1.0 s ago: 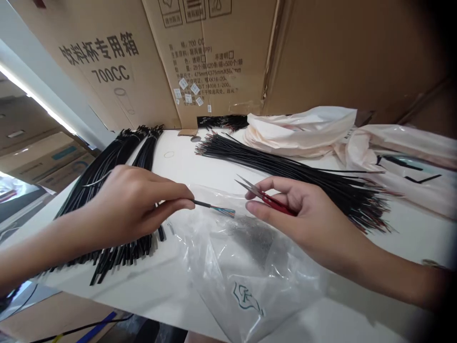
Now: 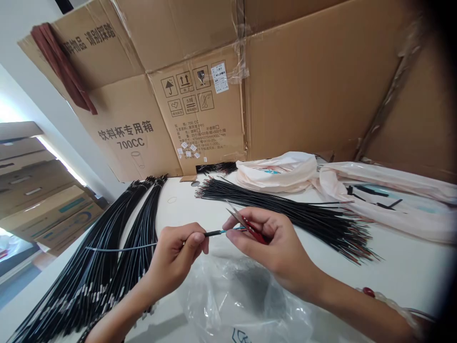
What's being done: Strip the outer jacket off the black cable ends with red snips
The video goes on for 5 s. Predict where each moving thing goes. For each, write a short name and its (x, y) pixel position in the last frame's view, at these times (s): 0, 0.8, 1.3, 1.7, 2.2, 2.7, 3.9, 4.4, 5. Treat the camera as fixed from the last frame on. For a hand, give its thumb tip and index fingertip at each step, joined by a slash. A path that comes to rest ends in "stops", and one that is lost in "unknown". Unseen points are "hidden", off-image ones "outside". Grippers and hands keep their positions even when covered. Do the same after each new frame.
black cable with stripped end: (151, 245) (145, 249) (149, 254) (151, 259) (151, 253) (133, 254) (140, 260) (147, 261) (142, 264)
red snips: (247, 226) (241, 222) (242, 222) (248, 222) (223, 240) (254, 222) (257, 250) (248, 227) (257, 227)
left hand: (205, 228)/(204, 256) (198, 239)/(207, 253) (201, 235)/(210, 257) (203, 235)/(205, 264) (204, 273)/(209, 282) (203, 247)/(200, 251) (203, 259)/(197, 271) (205, 261)/(211, 267) (197, 249)/(202, 257)
right hand: (220, 240)/(224, 231) (218, 235)/(219, 231) (219, 234)/(221, 230) (222, 230)/(233, 240) (215, 254)/(222, 260) (232, 223)/(243, 239) (241, 255)/(235, 257) (223, 241)/(228, 247) (228, 236)/(226, 242)

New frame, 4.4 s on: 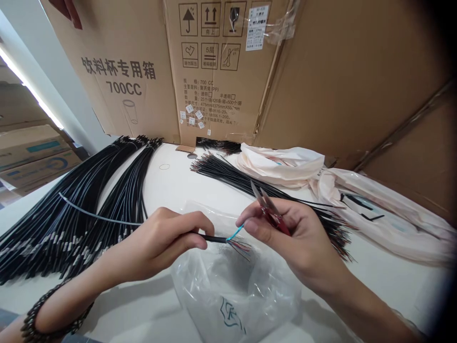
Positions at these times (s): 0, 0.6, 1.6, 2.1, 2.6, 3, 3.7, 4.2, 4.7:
red snips: (270, 211) (282, 213) (280, 210) (281, 214) (282, 216) (272, 249) (264, 262) (255, 261) (253, 263)
left hand: (205, 236)/(207, 242) (196, 221)/(200, 230) (195, 218)/(199, 228) (197, 227)/(201, 240) (201, 222)/(204, 224) (200, 223)/(203, 226) (200, 227)/(199, 242) stops
right hand: (236, 220)/(238, 228) (242, 216)/(237, 221) (240, 213)/(237, 216) (242, 221)/(241, 225) (243, 213)/(244, 229) (263, 227)/(243, 225) (252, 237)/(241, 222) (255, 236)/(241, 234) (253, 235)/(234, 226)

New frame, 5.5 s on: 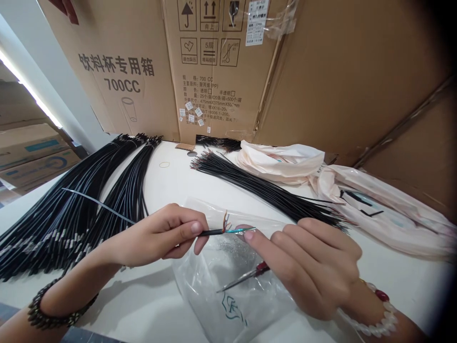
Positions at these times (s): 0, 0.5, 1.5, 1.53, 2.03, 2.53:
black cable with stripped end: (131, 221) (133, 218) (141, 199) (141, 199) (142, 199) (148, 202)
red snips: (257, 271) (257, 245) (260, 224) (260, 224) (259, 224) (254, 221)
left hand: (204, 225)/(194, 255) (204, 223)/(202, 237) (204, 217)/(207, 215) (204, 218)/(207, 216) (203, 218)/(207, 216) (211, 228)/(213, 225)
right hand: (251, 238)/(247, 234) (252, 223)/(256, 222) (253, 223)/(264, 217) (253, 223)/(264, 216) (252, 228)/(264, 223) (249, 223)/(257, 215)

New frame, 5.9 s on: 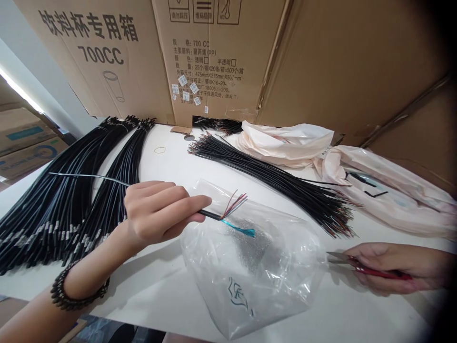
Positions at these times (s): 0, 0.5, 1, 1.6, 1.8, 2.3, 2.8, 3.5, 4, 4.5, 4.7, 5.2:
black cable with stripped end: (126, 185) (120, 188) (127, 196) (129, 198) (128, 197) (131, 192) (129, 191) (128, 192) (129, 193) (121, 198) (128, 202) (122, 201)
red snips: (361, 266) (367, 260) (338, 255) (287, 246) (282, 242) (275, 236) (269, 238) (277, 241) (267, 258) (261, 259) (259, 256) (279, 274)
left hand: (207, 217)/(206, 202) (211, 217)/(207, 203) (211, 222)/(214, 207) (212, 222)/(216, 209) (212, 220)/(215, 207) (214, 221)/(212, 206) (211, 217)/(208, 205) (203, 226)/(204, 208) (199, 237)/(203, 216) (198, 236)/(202, 220) (206, 246)/(200, 237) (201, 236)/(203, 224)
right hand: (354, 254)/(353, 280) (350, 239)/(363, 265) unknown

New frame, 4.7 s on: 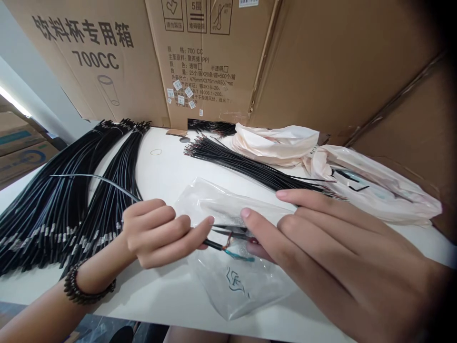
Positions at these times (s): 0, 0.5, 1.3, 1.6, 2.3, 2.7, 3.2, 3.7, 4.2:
black cable with stripped end: (132, 196) (127, 195) (130, 194) (133, 193) (142, 190) stops
red snips: (251, 236) (269, 252) (261, 249) (259, 247) (263, 244) (264, 243) (261, 244) (257, 245) (256, 246)
left hand: (205, 235)/(199, 229) (200, 226)/(202, 216) (203, 231)/(203, 217) (203, 231)/(203, 215) (209, 232)/(204, 217) (210, 233)/(203, 217) (210, 232)/(203, 216) (208, 234)/(203, 220) (208, 238)/(203, 225)
right hand: (268, 252)/(246, 225) (281, 291)/(259, 241) (274, 290)/(250, 238) (273, 329)/(247, 239) (274, 265)/(256, 229) (277, 259)/(255, 227) (275, 258)/(255, 233) (272, 252)/(251, 232) (263, 254)/(255, 241)

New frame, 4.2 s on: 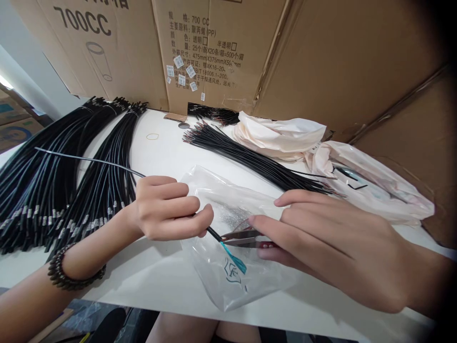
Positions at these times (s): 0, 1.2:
left hand: (207, 228)/(202, 215) (214, 220)/(207, 212)
right hand: (270, 249)/(260, 235) (273, 235)/(283, 253)

